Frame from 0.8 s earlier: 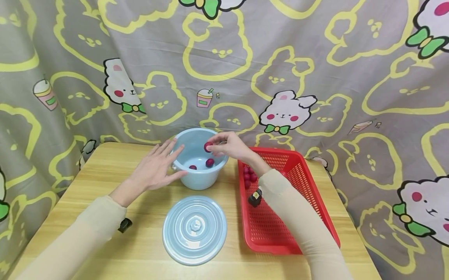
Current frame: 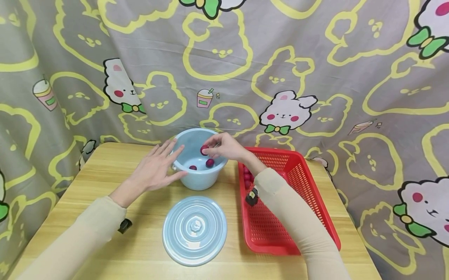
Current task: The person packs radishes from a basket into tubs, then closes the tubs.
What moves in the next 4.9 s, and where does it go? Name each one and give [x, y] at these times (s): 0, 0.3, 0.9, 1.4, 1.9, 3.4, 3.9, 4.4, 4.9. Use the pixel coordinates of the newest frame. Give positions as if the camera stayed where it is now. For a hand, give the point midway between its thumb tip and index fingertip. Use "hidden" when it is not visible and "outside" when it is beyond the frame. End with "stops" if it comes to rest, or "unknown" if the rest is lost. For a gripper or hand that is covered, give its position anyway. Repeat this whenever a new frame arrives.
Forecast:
right hand: [203, 151] [203, 150] [206, 146] [213, 146] [225, 144] [256, 162] [258, 167] [259, 171] [258, 174]

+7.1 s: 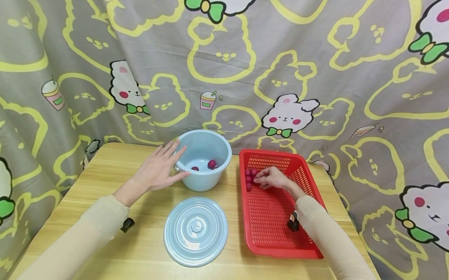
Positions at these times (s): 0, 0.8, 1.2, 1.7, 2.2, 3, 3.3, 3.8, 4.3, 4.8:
red radish: [255, 180] [257, 176] [257, 170] [255, 161] [248, 156] [231, 148] [223, 147] [213, 146] [206, 149] [203, 151]
right hand: [255, 182] [256, 178] [257, 173] [256, 162] [249, 156] [232, 149] [224, 147] [214, 146] [207, 149] [203, 152]

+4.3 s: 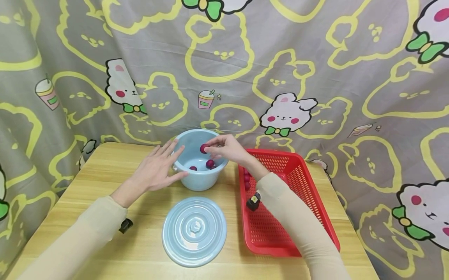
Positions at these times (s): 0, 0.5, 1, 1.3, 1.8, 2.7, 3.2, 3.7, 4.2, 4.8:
right hand: [205, 149] [201, 151] [200, 155] [200, 153] [202, 150] [215, 146] [226, 147] [240, 151] [251, 154] [256, 161]

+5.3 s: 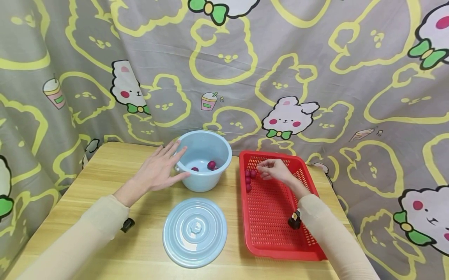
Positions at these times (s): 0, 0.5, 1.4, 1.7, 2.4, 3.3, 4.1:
red radish: [253, 174] [253, 174] [253, 174] [253, 174] [253, 174] [255, 173] [259, 166]

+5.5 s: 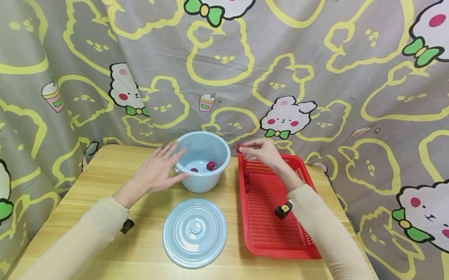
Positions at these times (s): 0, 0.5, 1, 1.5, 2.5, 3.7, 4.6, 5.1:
red radish: [240, 149] [227, 147] [217, 148] [209, 149] hidden hidden hidden hidden
right hand: [242, 149] [228, 148] [218, 149] [210, 149] [204, 152] [226, 147] [248, 156] [254, 170]

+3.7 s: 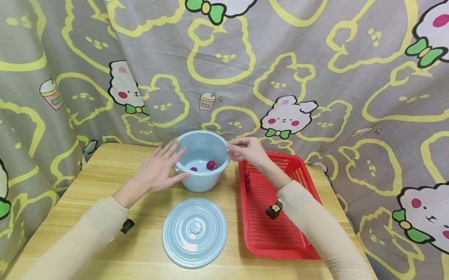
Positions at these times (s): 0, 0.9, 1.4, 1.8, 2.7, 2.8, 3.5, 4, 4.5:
right hand: [227, 146] [249, 156] [254, 170] [254, 180] [249, 187] [249, 187] stops

